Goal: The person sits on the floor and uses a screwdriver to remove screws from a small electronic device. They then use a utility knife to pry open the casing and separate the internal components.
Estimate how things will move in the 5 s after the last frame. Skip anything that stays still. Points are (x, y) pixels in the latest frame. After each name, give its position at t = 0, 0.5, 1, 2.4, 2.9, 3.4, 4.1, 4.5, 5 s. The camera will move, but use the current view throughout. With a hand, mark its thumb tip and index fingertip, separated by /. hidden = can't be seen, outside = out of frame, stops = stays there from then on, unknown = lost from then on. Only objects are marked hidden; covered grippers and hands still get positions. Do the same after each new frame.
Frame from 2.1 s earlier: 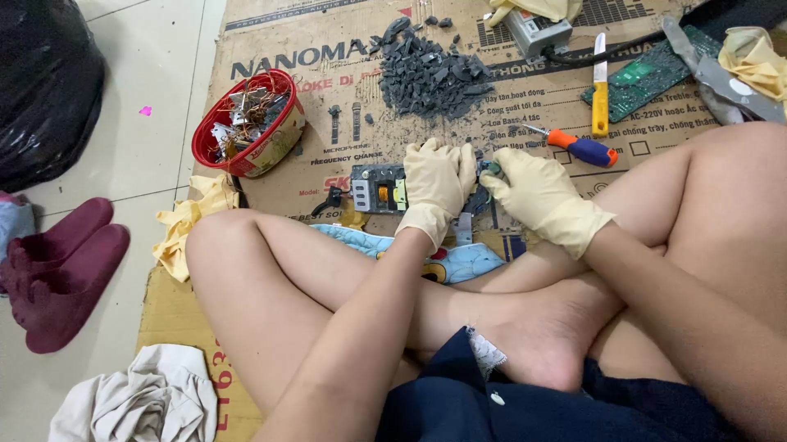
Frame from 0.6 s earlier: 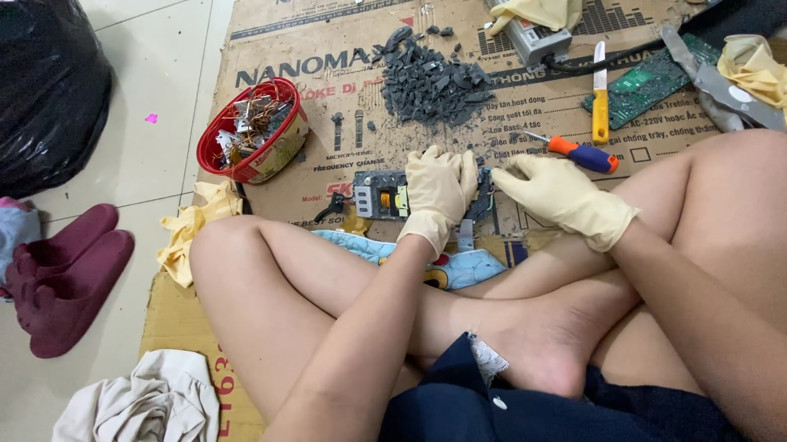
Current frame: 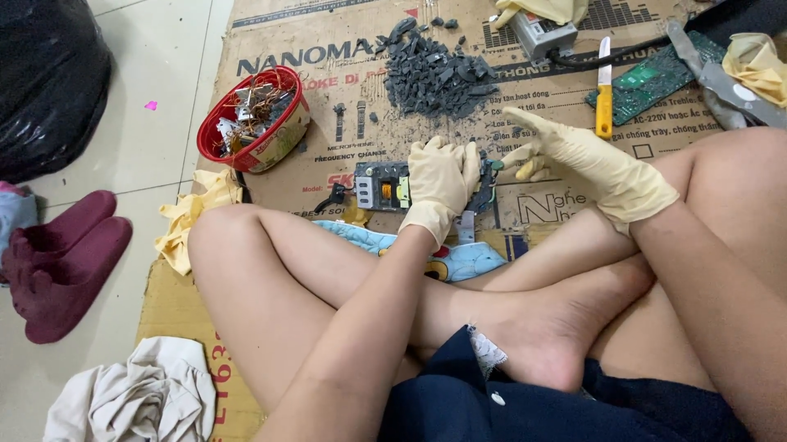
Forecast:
right hand: (540, 131)/(505, 110) (548, 118)/(560, 91) (504, 161)/(530, 96) (499, 177)/(503, 168) (502, 160)/(500, 176) (499, 169)/(510, 166) (496, 171)/(505, 179) (500, 168)/(501, 177) (505, 163)/(519, 175)

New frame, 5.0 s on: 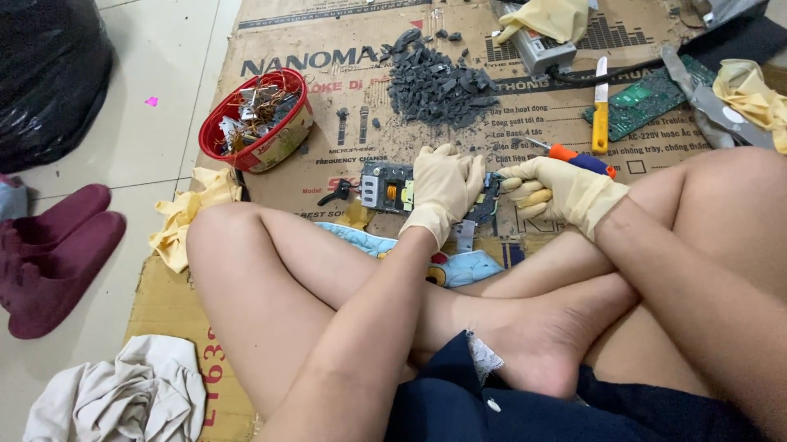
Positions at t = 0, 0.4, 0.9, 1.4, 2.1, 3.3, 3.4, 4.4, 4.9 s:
right hand: (503, 169)/(517, 181) (497, 183)/(501, 170) (489, 184)/(502, 186) (501, 181)/(507, 180) (509, 186)/(513, 186) (503, 175)/(513, 185) (500, 170)/(505, 183) (508, 174)/(519, 184) (506, 174)/(509, 191)

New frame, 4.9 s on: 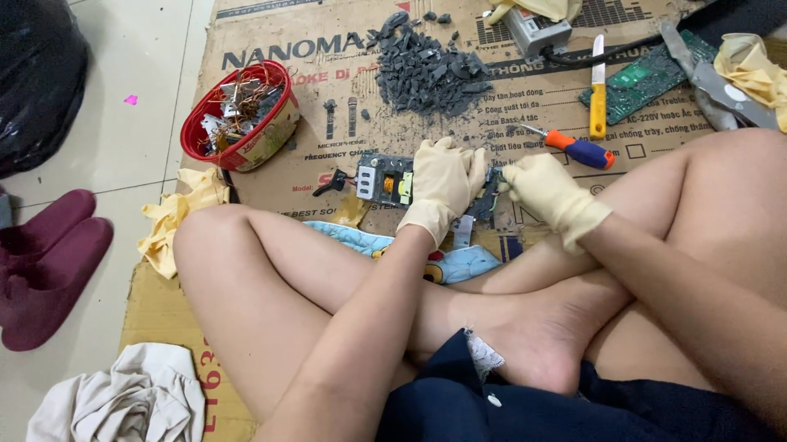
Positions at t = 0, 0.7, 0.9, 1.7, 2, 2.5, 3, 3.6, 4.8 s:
grey circuit board with yellow transformers: (427, 185) (428, 183) (429, 187) (437, 190) (437, 190) (437, 190) (437, 187) (435, 184) (435, 159)
orange and blue screwdriver: (572, 145) (572, 145) (572, 145) (572, 145) (572, 145) (563, 149) (578, 146) (548, 143) (540, 179)
small green component: (499, 174) (521, 153) (520, 153) hidden hidden hidden hidden hidden hidden
left hand: (485, 151)/(467, 177) (484, 155)/(474, 175) (478, 142)/(479, 139) (335, 132)/(340, 140) (250, 119)/(258, 124) (364, 154)/(362, 157) (458, 237)/(471, 145) (447, 227)/(451, 166) (479, 134)/(464, 135)
right hand: (502, 170)/(505, 187) (524, 144)/(521, 153) (525, 143)/(524, 151) (522, 155)/(511, 176) (516, 166)/(507, 184) (550, 149)/(554, 147) (561, 149)/(570, 143) (521, 140)/(532, 137) (523, 190)/(525, 168)

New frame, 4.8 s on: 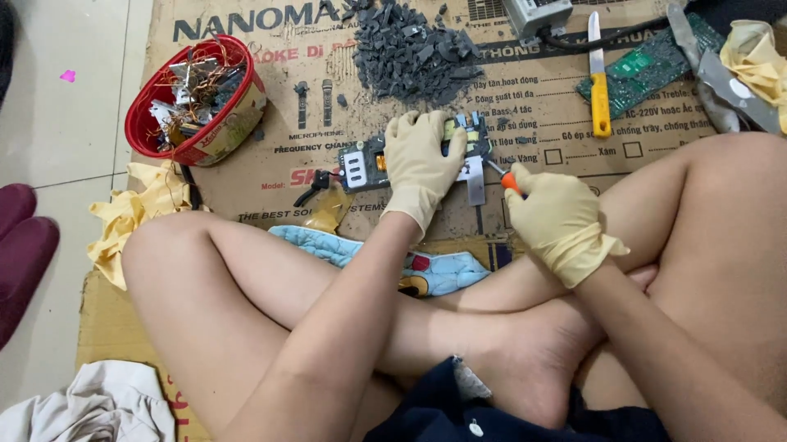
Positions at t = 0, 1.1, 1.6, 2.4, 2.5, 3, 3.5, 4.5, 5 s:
grey circuit board with yellow transformers: (414, 155) (416, 176) (412, 181) (410, 179) (411, 178) (411, 182) stops
orange and blue screwdriver: (526, 196) (541, 205) (530, 214) (517, 192) (517, 194) (499, 238) (490, 261) (540, 189) (525, 215)
left hand: (462, 131)/(446, 130) (452, 151)/(446, 156) (453, 157)/(435, 178) (445, 162)/(447, 161) (442, 165)/(442, 166) (457, 163)/(443, 170) (458, 161)/(445, 169) (456, 159)/(445, 173) (452, 162)/(446, 171)
right hand: (508, 192)/(512, 166) (529, 211)/(525, 201) (521, 214)/(516, 213) (506, 219)/(505, 208) (503, 223)/(502, 210) (485, 247)/(490, 220) (450, 265)/(456, 243) (518, 183)/(535, 162) (509, 218)/(521, 225)

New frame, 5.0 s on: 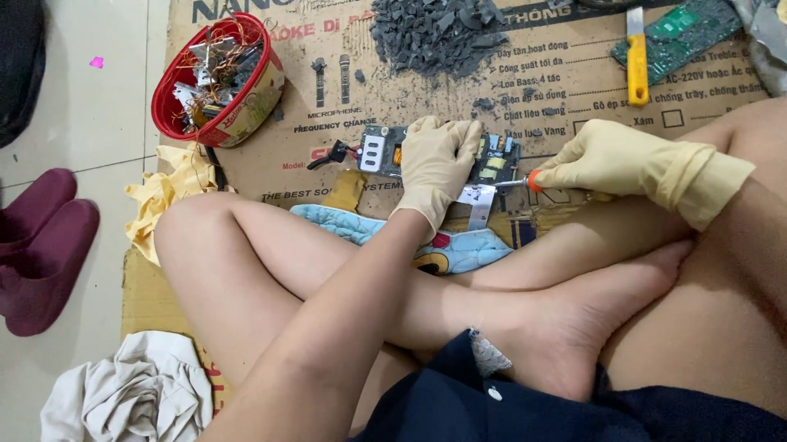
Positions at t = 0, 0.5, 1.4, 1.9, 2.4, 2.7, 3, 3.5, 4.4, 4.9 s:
grey circuit board with yellow transformers: (439, 156) (434, 148) (428, 148) stops
orange and blue screwdriver: (556, 177) (538, 159) (537, 186) (534, 180) (532, 195) (543, 180) (532, 179) (537, 187) (524, 170) (533, 157)
left hand: (478, 129)/(473, 139) (470, 129)/(468, 128) (468, 128)/(465, 124) (463, 133)/(464, 122) (468, 128)/(457, 138) (470, 125)/(459, 138) (470, 126)/(459, 137) (466, 134)/(466, 127) (471, 123)/(459, 138) (457, 115)/(469, 127)
right hand: (539, 185)/(552, 193) (528, 167)/(524, 167) (528, 196)/(512, 151) (523, 186)/(527, 174) (511, 192)/(524, 200) (518, 173)/(532, 192) (514, 185)/(521, 176) (510, 176)/(537, 203) (505, 165)/(525, 173) (492, 161)/(512, 157)

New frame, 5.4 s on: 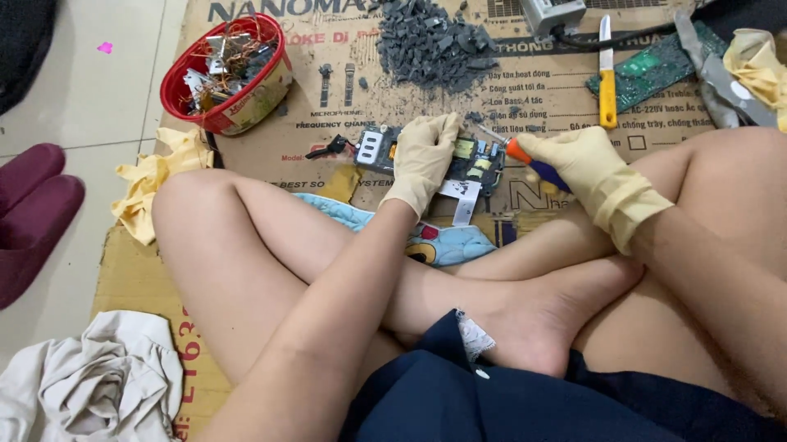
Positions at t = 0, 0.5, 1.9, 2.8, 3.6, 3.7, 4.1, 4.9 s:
orange and blue screwdriver: (531, 158) (533, 191) (499, 188) (498, 213) (511, 205) (517, 203) (518, 204) (538, 191)
left hand: (455, 120)/(458, 134) (461, 129)/(451, 145) (454, 129)/(452, 134) (467, 127)/(457, 137) stops
right hand: (518, 136)/(531, 152) (517, 187)/(539, 192) (487, 183)/(514, 188) (470, 226)/(491, 215) (492, 211)/(506, 191) (491, 206)/(499, 199) (493, 192)/(508, 212) (520, 196)/(532, 192)

